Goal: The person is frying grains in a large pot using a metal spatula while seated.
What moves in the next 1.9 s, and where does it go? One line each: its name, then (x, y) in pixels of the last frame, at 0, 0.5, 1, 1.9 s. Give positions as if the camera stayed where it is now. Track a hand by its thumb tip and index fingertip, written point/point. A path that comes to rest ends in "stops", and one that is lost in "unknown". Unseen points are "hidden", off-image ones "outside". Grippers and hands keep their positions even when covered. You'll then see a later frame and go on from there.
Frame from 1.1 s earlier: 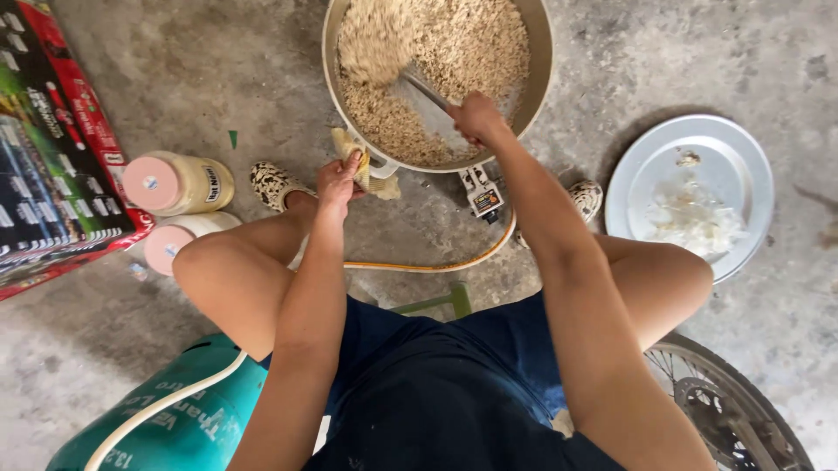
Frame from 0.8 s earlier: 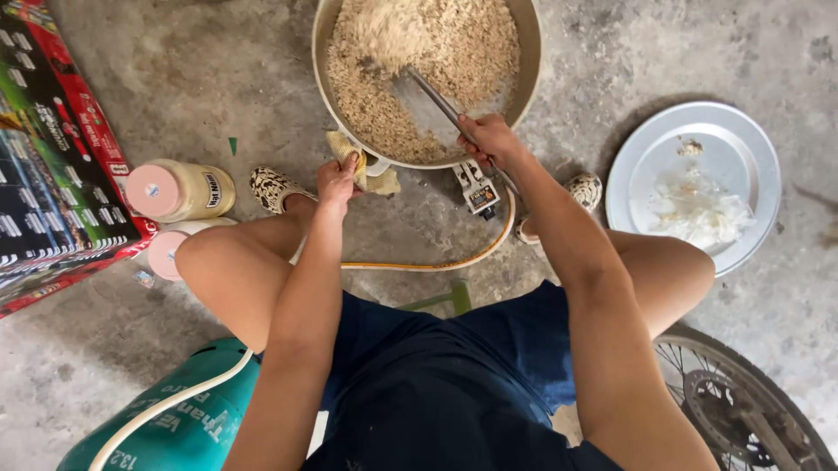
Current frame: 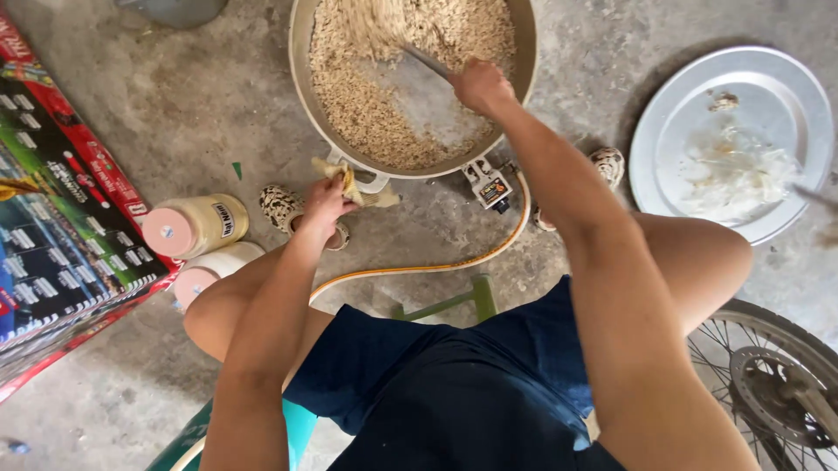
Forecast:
long metal spatula: (443, 71) (480, 80) (534, 85) (394, 137)
right hand: (447, 78)/(473, 82) (497, 102)/(513, 114) (557, 110)/(582, 117) (396, 147)/(404, 171)

